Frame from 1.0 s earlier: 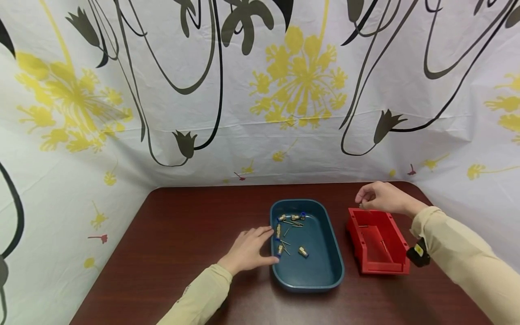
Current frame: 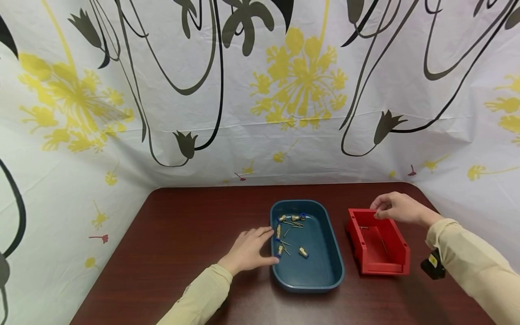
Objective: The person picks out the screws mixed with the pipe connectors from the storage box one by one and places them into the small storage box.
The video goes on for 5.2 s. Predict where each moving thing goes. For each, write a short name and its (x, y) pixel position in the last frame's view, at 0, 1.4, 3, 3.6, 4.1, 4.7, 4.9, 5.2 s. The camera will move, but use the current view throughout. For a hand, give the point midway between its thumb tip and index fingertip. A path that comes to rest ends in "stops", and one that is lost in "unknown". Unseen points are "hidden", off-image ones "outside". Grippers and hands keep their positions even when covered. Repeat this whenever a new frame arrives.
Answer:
thin metal screw: (285, 242) (285, 242) hidden hidden (282, 235) (282, 224) (283, 221) (294, 213)
right hand: (377, 213) (303, 217) (288, 241) (287, 240) (287, 237) (290, 224) (291, 220) (300, 213)

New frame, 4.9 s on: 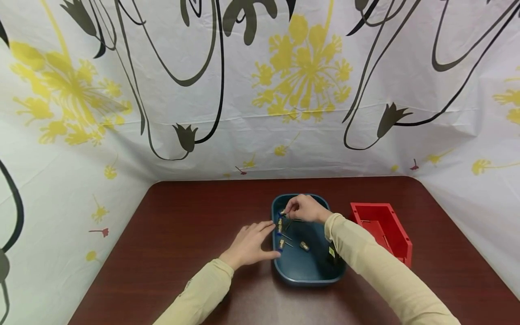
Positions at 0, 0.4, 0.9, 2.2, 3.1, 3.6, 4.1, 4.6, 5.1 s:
thin metal screw: (285, 216) (296, 208) (313, 203) (364, 204) (372, 215) hidden hidden hidden hidden
right hand: (293, 215) (302, 208) (318, 204) (370, 205) (378, 214) (358, 201) (318, 206) (295, 221) (290, 231)

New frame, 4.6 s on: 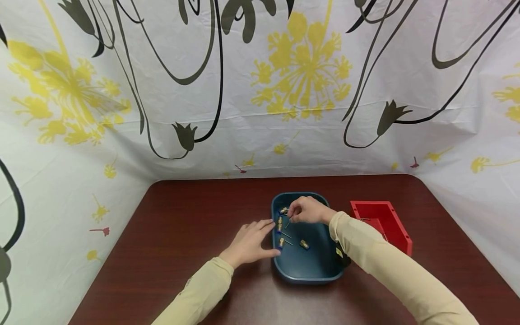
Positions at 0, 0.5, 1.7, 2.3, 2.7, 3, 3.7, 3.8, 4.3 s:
thin metal screw: (288, 236) (288, 236) hidden (286, 230) (285, 225) (285, 221) (296, 214) (299, 213) (312, 209)
right hand: (295, 219) (290, 230) (289, 234) (289, 234) (291, 228) (292, 222) (301, 214) (303, 213) (318, 209)

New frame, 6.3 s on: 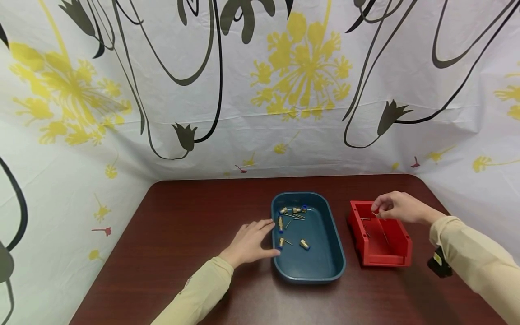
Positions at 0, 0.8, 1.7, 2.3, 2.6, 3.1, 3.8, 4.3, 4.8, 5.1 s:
thin metal screw: (288, 243) (288, 243) (288, 243) (288, 243) (288, 243) (288, 243) (286, 242) (285, 240) (284, 227) (286, 219)
right hand: (382, 213) (359, 204) (305, 213) (294, 224) (292, 231) (290, 235) (288, 239) (289, 238) (290, 227) (292, 219)

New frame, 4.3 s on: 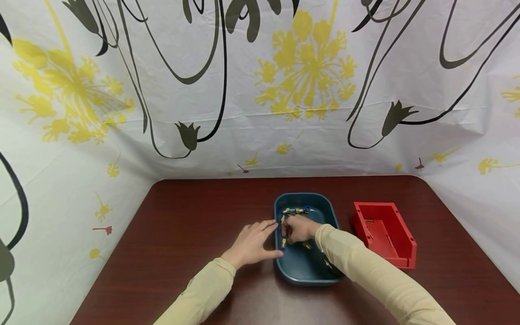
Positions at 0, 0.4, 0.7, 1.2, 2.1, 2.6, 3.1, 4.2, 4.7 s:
thin metal screw: (288, 241) (287, 228) (289, 220) (302, 212) (338, 206) (359, 206) (375, 210) hidden hidden
right hand: (292, 238) (294, 228) (296, 220) (307, 212) (344, 206) (364, 206) (380, 210) (365, 201) (336, 197)

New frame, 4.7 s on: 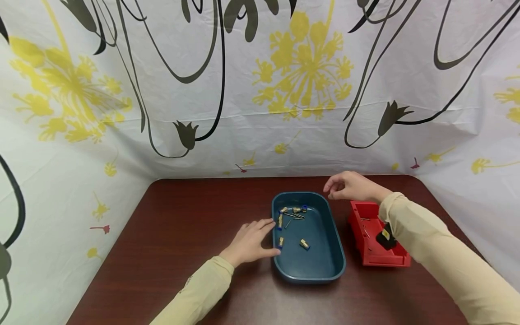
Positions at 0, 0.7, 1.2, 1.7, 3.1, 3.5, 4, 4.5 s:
thin metal screw: (288, 224) (288, 224) (288, 224) (288, 224) (289, 221) (293, 212) (306, 209) (325, 205)
right hand: (333, 195) (298, 205) (292, 213) (291, 220) (296, 223) (298, 214) (311, 208) (330, 206)

